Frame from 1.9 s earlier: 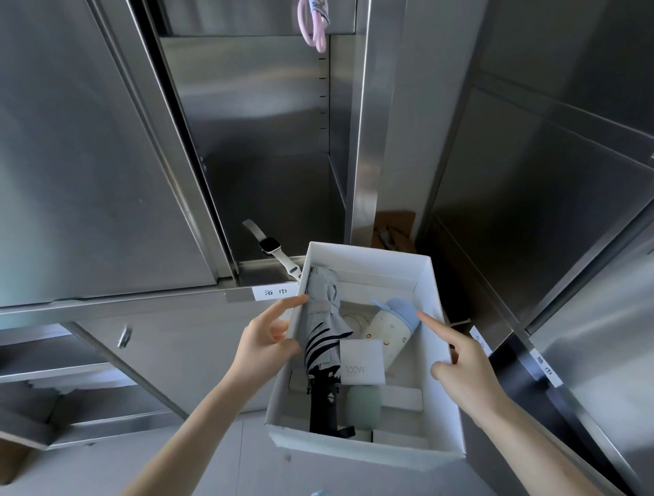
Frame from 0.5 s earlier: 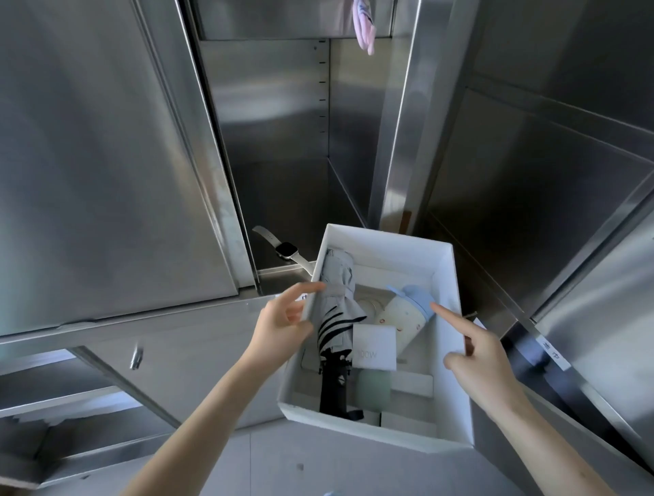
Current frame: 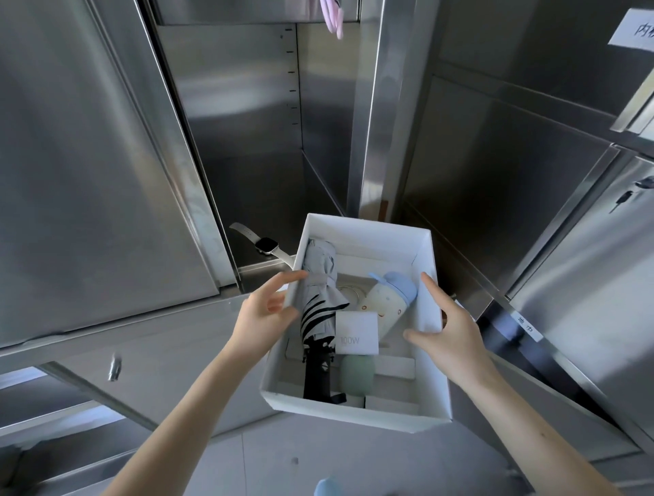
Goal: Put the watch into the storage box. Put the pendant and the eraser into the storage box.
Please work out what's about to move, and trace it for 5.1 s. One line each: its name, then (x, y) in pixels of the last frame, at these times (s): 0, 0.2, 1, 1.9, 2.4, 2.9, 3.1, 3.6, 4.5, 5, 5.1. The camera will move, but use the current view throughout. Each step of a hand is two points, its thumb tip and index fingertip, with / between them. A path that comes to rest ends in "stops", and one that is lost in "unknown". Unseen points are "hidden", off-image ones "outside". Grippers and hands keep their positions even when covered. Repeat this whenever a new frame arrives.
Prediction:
white storage box: (360, 322) (351, 320) (349, 319) (349, 320) (346, 326) (349, 325) (349, 326) (346, 329) (348, 287) stops
smartwatch with white strap: (266, 245) (266, 245) (265, 242) (274, 233) (335, 205) (355, 280) (351, 278) (345, 311) stops
plush bear pendant with pink cord: (332, 15) (332, 15) (332, 15) (332, 15) (332, 15) (332, 15) (332, 15) (332, 15) (332, 15) outside outside
left hand: (290, 314)/(311, 275) (296, 301)/(304, 263) (285, 254)/(272, 240) (286, 243)/(274, 222) (342, 229)/(340, 190) (359, 298)/(359, 265) (358, 289)/(358, 261) (369, 232)/(367, 213) outside (318, 17)/outside (322, 15)/outside
right hand: (410, 331)/(422, 269) (394, 327)/(421, 269) (386, 324)/(413, 266) (388, 331)/(412, 270) (389, 329)/(413, 269) (388, 330)/(415, 271) (390, 329)/(415, 271) (390, 322)/(414, 266) (383, 321)/(406, 260) (382, 328)/(406, 273) (382, 325)/(408, 270)

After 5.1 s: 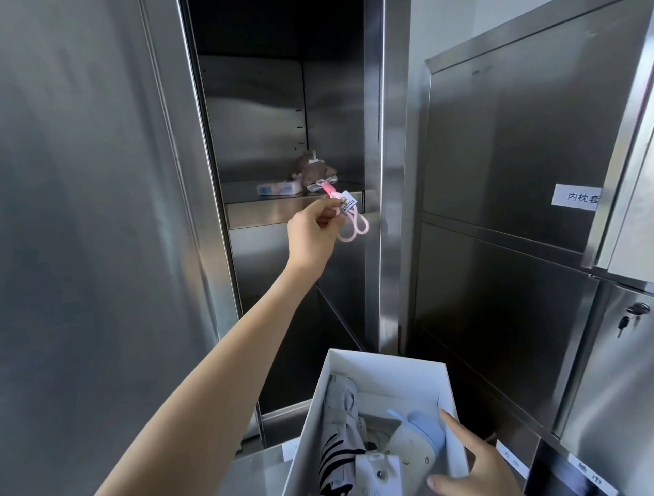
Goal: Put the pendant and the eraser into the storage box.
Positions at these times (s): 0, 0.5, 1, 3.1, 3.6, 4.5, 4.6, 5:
white storage box: (380, 432) (379, 446) (379, 495) (372, 428) (371, 466) (371, 479) (373, 490) (376, 486)
plush bear pendant with pink cord: (318, 176) (336, 196) (387, 420) (368, 427) stops
eraser in pink and white sleeve: (279, 188) (279, 188) (279, 188) (331, 204) (371, 320) (369, 401) stops
left hand: (339, 218)/(337, 204) (361, 241)/(368, 232) (376, 375)/(380, 367) (326, 212)/(329, 198) (363, 330)/(369, 314) (329, 419)/(318, 368) (326, 444)/(318, 387) (309, 477)/(325, 414)
right hand: (421, 485)/(437, 414) (428, 484)/(436, 406) (428, 488)/(438, 416) (411, 491)/(423, 416) (421, 485)/(425, 411) (417, 484)/(427, 414) (418, 485)/(428, 416) outside/(437, 432)

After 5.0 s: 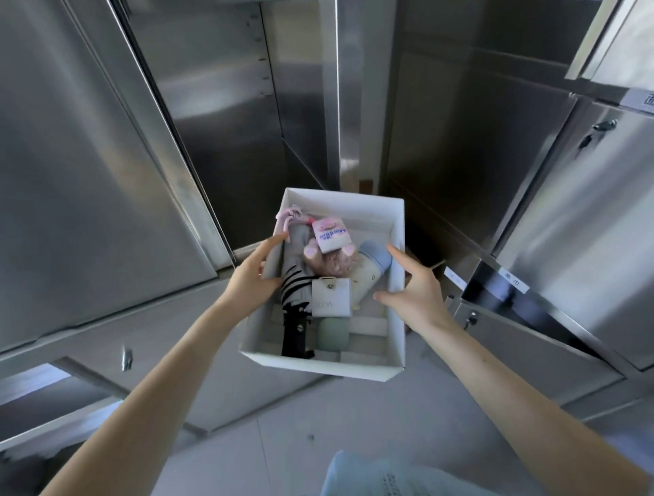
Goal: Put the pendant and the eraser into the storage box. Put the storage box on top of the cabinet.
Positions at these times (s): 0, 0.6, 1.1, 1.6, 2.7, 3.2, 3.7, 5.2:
white storage box: (332, 284) (359, 372) outside hidden hidden hidden hidden hidden
left hand: (275, 285)/(286, 237) (298, 435)/(278, 361) outside unknown
right hand: (374, 291)/(387, 241) (410, 353)/(379, 293) outside unknown

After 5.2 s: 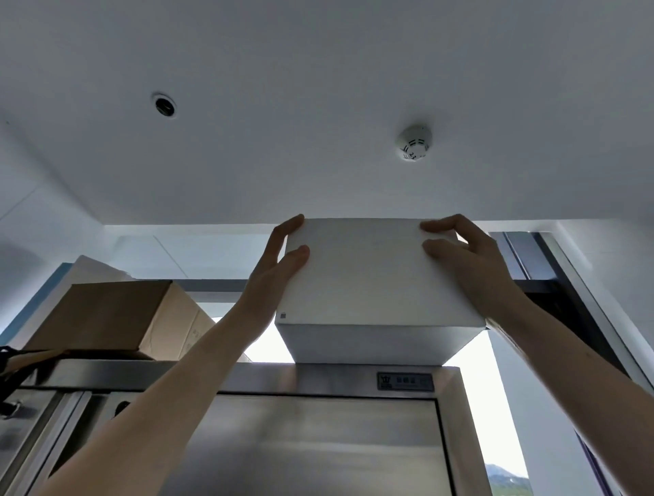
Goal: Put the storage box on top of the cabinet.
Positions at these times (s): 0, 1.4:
white storage box: (376, 286) (370, 322)
left hand: (304, 245)/(305, 213) (319, 309)/(322, 293)
right hand: (429, 245)/(422, 233) (405, 320)/(409, 289)

